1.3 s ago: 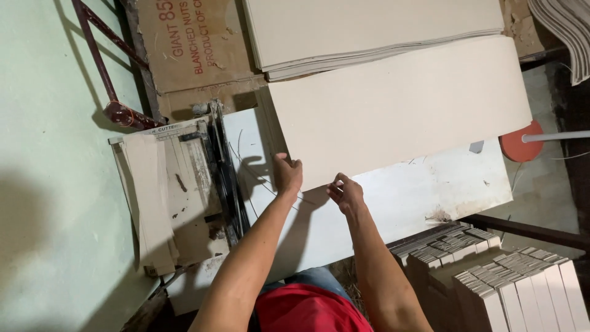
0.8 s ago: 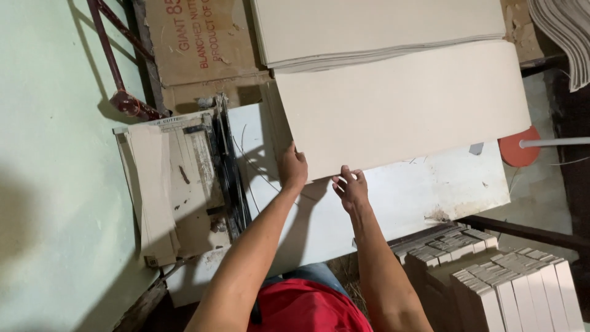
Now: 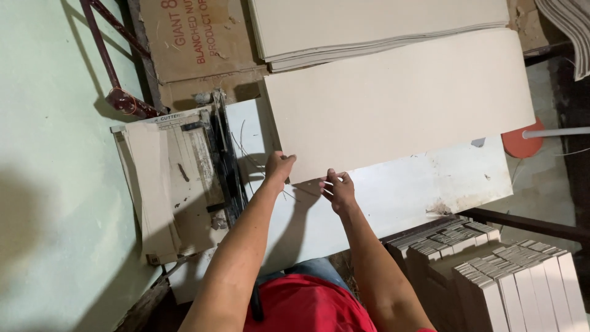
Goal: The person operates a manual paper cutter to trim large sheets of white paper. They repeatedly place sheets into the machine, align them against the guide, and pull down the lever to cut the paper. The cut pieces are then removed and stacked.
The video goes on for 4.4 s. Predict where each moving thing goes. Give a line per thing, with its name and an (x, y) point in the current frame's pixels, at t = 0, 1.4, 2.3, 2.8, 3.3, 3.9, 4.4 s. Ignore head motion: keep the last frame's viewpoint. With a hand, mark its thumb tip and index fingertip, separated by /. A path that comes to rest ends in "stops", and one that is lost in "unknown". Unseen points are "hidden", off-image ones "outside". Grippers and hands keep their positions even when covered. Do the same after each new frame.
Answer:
large off-white paper sheet: (400, 103) (355, 151) (328, 145) (330, 150) (348, 149) (340, 149) (333, 152)
narrow paper strip: hidden hidden hidden (231, 166) (219, 178) (178, 176) (178, 176)
left hand: (295, 157)/(285, 156) (220, 228)/(216, 217) (231, 210)/(220, 173) (240, 210)/(232, 178) (216, 237)/(212, 239) (203, 230)/(204, 221) (235, 211)/(218, 178)
right hand: (330, 168)/(332, 175) (293, 211)/(293, 220) (239, 252)/(254, 224) (233, 273)/(257, 241) (299, 197)/(305, 205) (276, 208)/(273, 216) (246, 241)/(262, 225)

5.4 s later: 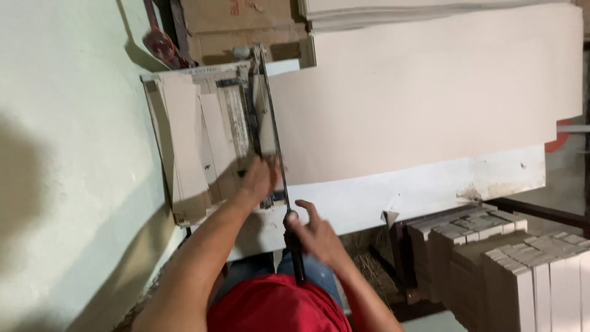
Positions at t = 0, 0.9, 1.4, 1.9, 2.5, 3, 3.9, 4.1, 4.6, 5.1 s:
large off-white paper sheet: (413, 116) (399, 120) (406, 119) (406, 119) (396, 123) (399, 123) (406, 131) (390, 134) (389, 125) (387, 124)
narrow paper strip: (267, 131) (216, 137) (216, 137) (216, 137) hidden hidden hidden hidden hidden hidden
narrow paper strip: hidden hidden (267, 129) (261, 144) (215, 131) (215, 131) (215, 131) (215, 131) (215, 131) hidden
narrow paper strip: hidden hidden hidden hidden hidden hidden (198, 139) (197, 138) (204, 137) (218, 135)
left hand: (278, 177)/(279, 173) (272, 181)/(261, 142) (270, 179)/(262, 139) (273, 198)/(269, 200) (270, 181)/(265, 144) (270, 186)/(262, 140) (235, 198)/(237, 197) (247, 180)/(247, 171) (257, 161)/(251, 141) (268, 163)/(261, 134)
right hand: (293, 217)/(300, 207) (319, 181)/(318, 190) (292, 233)/(295, 205) (328, 185)/(329, 190) (326, 183)/(324, 189) (283, 240)/(294, 208) (358, 184)/(358, 193) (336, 191)/(337, 197) (332, 184)/(328, 188) (332, 183)/(328, 188)

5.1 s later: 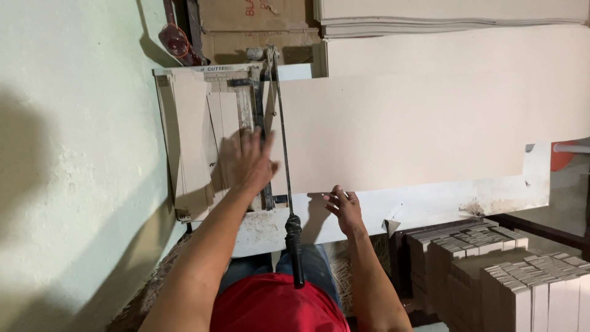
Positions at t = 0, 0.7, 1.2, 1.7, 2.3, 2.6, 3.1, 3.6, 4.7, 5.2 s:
large off-white paper sheet: (396, 131) (399, 135) (406, 135) (411, 135) (391, 135) (391, 134) (390, 130) (402, 140) (389, 133) (391, 138)
paper cutter lever with black handle: (287, 172) (287, 168) (287, 161) (287, 173) (287, 173) (288, 174) (286, 159) (286, 178) (286, 167) (285, 166)
narrow paper strip: hidden hidden (279, 138) (267, 143) (226, 133) (226, 133) (226, 133) (226, 133) hidden hidden
narrow paper strip: hidden hidden hidden hidden hidden hidden (273, 129) (273, 136) (227, 135) (227, 135)
left hand: (275, 162)/(271, 133) (275, 181)/(270, 141) (275, 179)/(270, 138) (274, 200)/(271, 199) (275, 184)/(273, 144) (275, 185)/(266, 155) (277, 185)/(270, 139) (275, 166)/(285, 170) (267, 177)/(271, 142) (266, 177)/(270, 141)
right hand: (337, 186)/(333, 191) (284, 237)/(297, 209) (290, 234)/(299, 205) (343, 189)/(353, 193) (330, 186)/(328, 193) (290, 223)/(302, 204) (285, 235)/(297, 210) (311, 219)/(323, 204) (269, 249)/(297, 211) (287, 239)/(295, 211)

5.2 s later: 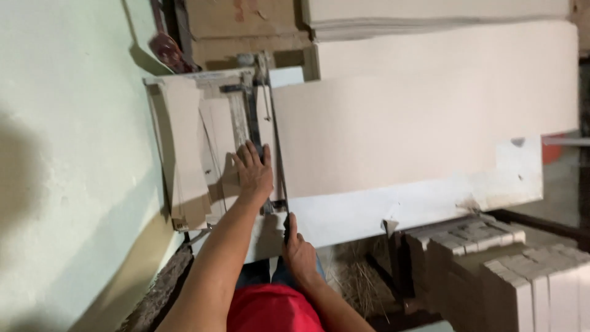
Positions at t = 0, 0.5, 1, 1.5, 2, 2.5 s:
large off-white paper sheet: (385, 133) (385, 133) (388, 134) (375, 137) (369, 127) (376, 129)
narrow paper strip: (267, 136) (268, 139) (226, 142) (225, 132) stops
left hand: (263, 178)/(265, 141) (267, 169)/(279, 172) (242, 200)/(241, 191) (262, 171)/(262, 153) (268, 181)/(257, 151) (267, 182)/(264, 141)
right hand: (287, 238)/(293, 210) (295, 210)/(295, 194) (320, 188)/(318, 194) (323, 192)/(319, 200) (311, 193)/(311, 203) (279, 235)/(291, 209)

